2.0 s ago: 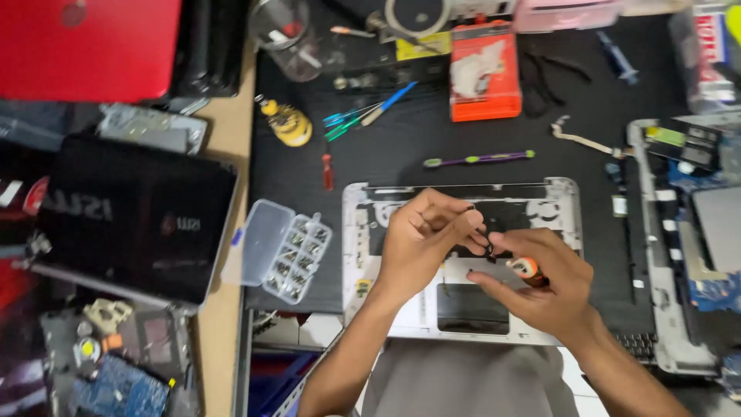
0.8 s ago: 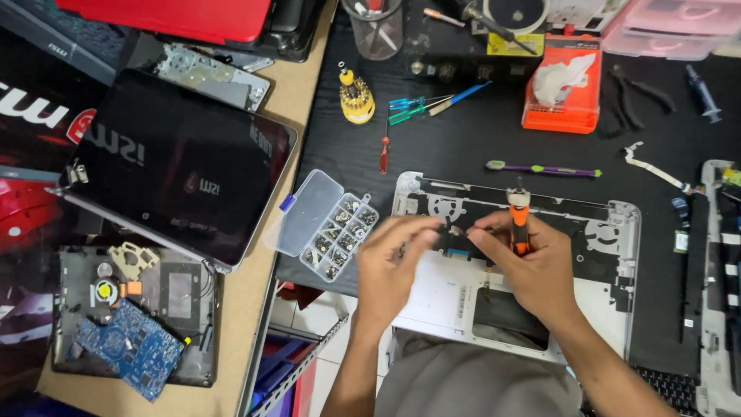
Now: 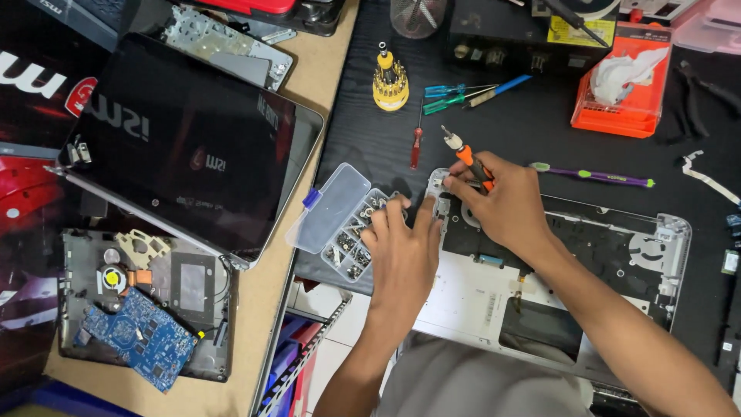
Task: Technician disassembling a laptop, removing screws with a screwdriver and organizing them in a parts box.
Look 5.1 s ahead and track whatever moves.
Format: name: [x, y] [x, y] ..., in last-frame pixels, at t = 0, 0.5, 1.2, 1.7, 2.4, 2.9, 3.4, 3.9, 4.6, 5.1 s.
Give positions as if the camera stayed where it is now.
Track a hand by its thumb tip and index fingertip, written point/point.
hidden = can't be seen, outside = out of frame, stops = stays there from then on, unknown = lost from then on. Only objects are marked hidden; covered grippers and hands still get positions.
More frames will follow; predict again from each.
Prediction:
orange and black screwdriver: [472, 163] [466, 162] [496, 167] [541, 206] [493, 199] [463, 199] [468, 208] [472, 182] [486, 173] [457, 174]
left hand: [436, 223]/[430, 202] [440, 223]/[432, 195] [419, 223]/[433, 186] [420, 216]/[440, 188] [425, 214]/[435, 190] [434, 197]/[432, 196] [439, 192]/[443, 195] [425, 207]/[424, 198] [442, 210]/[451, 207] [415, 202]/[423, 193]
right hand: [449, 178]/[453, 168] [446, 178]/[448, 170] [467, 182]/[475, 170] [521, 207]/[508, 208] [465, 220]/[480, 197] [447, 216]/[457, 204] [448, 213]/[454, 203] [454, 200]/[461, 183] [457, 198]/[464, 199] [449, 180]/[454, 193]

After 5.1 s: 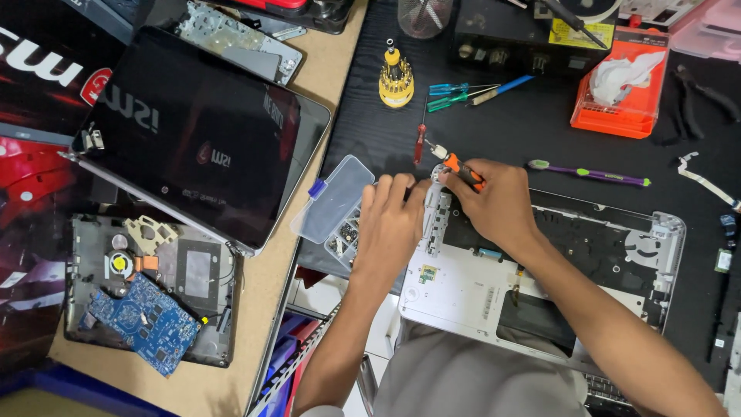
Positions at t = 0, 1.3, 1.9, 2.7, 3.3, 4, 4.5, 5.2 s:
orange and black screwdriver: [460, 169] [457, 147] [538, 181] [500, 285] [565, 186] [598, 198] stops
clear plastic screw organizer box: [340, 210] [340, 210] [340, 210] [340, 210] [350, 226] [605, 301] [649, 315] [653, 327]
small black cable with metal connector: [441, 176] [441, 172] [448, 169] [454, 167] stops
left hand: [419, 194]/[426, 185] [415, 200]/[435, 185] [421, 196]/[431, 182] [322, 236]/[278, 225] [303, 238]/[307, 240] [564, 262]/[565, 263] [563, 309]/[550, 296] [537, 331]/[551, 332]
right hand: [452, 174]/[456, 187] [444, 161]/[458, 149] [499, 197]/[504, 181] [494, 298]/[488, 276] [579, 196]/[569, 181] [665, 305]/[624, 281] [721, 325]/[682, 305] [733, 346]/[689, 330]

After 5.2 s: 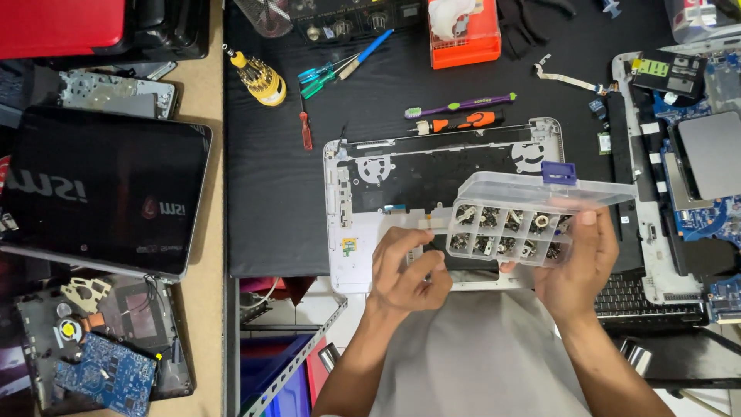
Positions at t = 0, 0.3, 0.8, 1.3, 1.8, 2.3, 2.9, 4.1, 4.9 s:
clear plastic screw organizer box: [521, 220] [524, 221] [522, 222] [524, 222] [521, 220] [520, 223] [517, 222] [496, 224] [495, 225]
left hand: [428, 259]/[437, 255] [435, 264]/[448, 263] [438, 268]/[452, 265] [443, 262]/[447, 264] [442, 259]/[444, 260] [442, 258]/[447, 259] [446, 254]/[463, 245] [444, 251]/[438, 247] [439, 256]/[440, 249]
right hand: [585, 211]/[554, 212] [587, 213]/[555, 210] [588, 213]/[560, 212] [590, 213]/[558, 211] [586, 213]/[559, 212] [584, 215]/[556, 215] [584, 217]/[559, 214] [557, 215]/[534, 217] [558, 219]/[533, 218]

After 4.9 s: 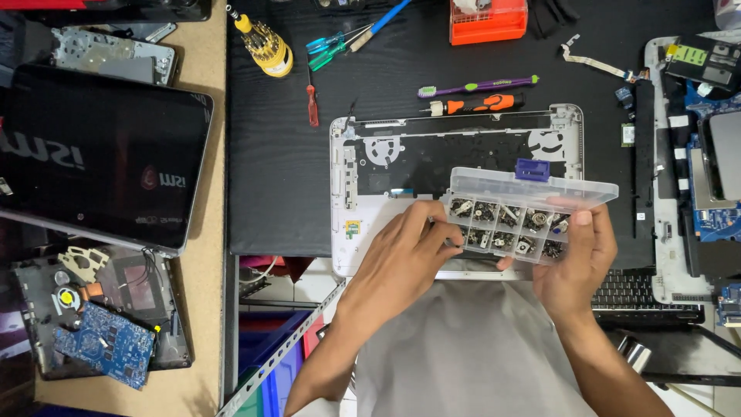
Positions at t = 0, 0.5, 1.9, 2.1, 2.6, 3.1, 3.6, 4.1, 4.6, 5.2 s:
clear plastic screw organizer box: [515, 217] [515, 217] [523, 225] [523, 221] [524, 218] [525, 218] [529, 205] [523, 209] [527, 213] [531, 218]
left hand: [448, 244]/[450, 237] [456, 243]/[446, 237] [437, 237]/[456, 248] [441, 232]/[452, 241] [463, 238]/[454, 232] [460, 238]/[455, 235] [470, 238]/[465, 221] [477, 237]/[459, 231] [453, 245]/[461, 243] [464, 229]/[458, 240]
right hand: [579, 213]/[551, 210] [578, 213]/[550, 209] [592, 218]/[557, 210] [593, 216]/[559, 209] [593, 217]/[559, 206] [591, 215]/[558, 205] [594, 203]/[567, 191] [587, 205]/[558, 207] [594, 210]/[564, 210] [601, 217]/[568, 209]

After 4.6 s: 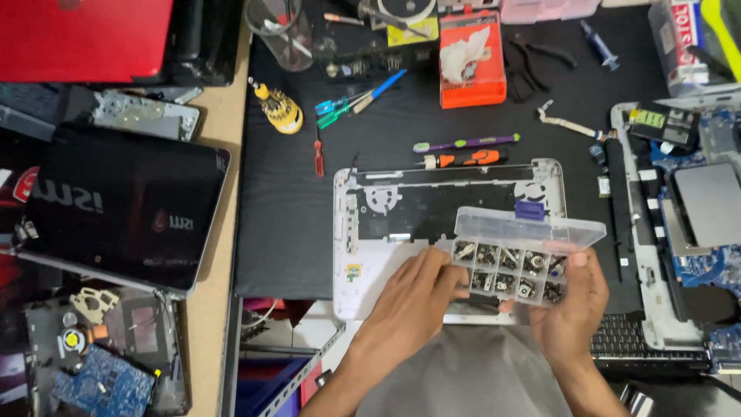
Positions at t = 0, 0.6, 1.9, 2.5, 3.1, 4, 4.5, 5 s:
clear plastic screw organizer box: [515, 257] [519, 262] [522, 268] [523, 270] [520, 272] [466, 256] [382, 249] [382, 216]
left hand: [448, 287]/[455, 285] [457, 272]/[452, 282] [460, 290]/[461, 288] [462, 298]/[457, 292] [446, 299]/[444, 294] [415, 281]/[392, 268] [347, 267]/[353, 266] [330, 238]/[356, 217]
right hand: [574, 255]/[549, 254] [582, 261]/[552, 254] [587, 266]/[552, 259] [583, 267]/[553, 259] [579, 266]/[549, 259] [516, 239]/[488, 243] [466, 191]/[463, 170] [502, 166]/[501, 146]

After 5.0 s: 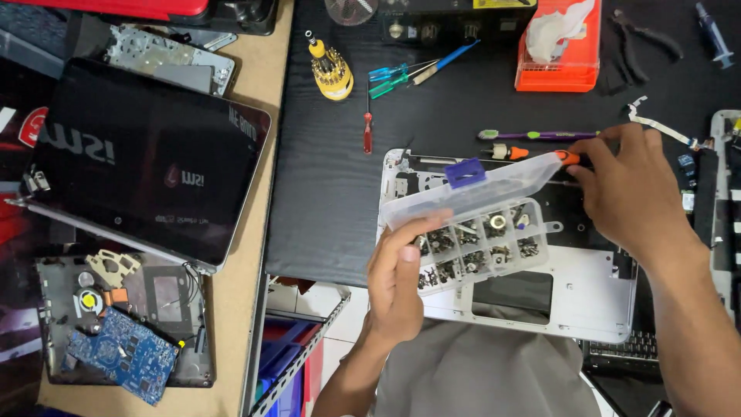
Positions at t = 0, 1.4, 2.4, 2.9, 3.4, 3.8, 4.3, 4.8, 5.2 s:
orange and black screwdriver: [540, 155] [636, 362] [607, 369] [633, 337] [655, 298] [651, 291] [654, 293] [651, 312] [644, 292]
clear plastic screw organizer box: [475, 228] [562, 265] [573, 281] [582, 274] [585, 256] [586, 258] [586, 264] [585, 268] [590, 262]
left hand: [409, 247]/[439, 223] [448, 313]/[516, 253] [473, 339]/[542, 266] [468, 329]/[544, 255] [535, 311]/[546, 281] [530, 308]/[532, 292] [533, 314]/[529, 300] [519, 327]/[546, 293] [548, 331]/[556, 289]
right hand: [578, 169]/[580, 146] [608, 354]/[609, 349] [602, 381]/[593, 342] [642, 353]/[645, 321] [692, 308]/[667, 282] [687, 294]/[662, 279] [689, 296]/[664, 282] [696, 318]/[662, 296] [687, 291]/[653, 275]

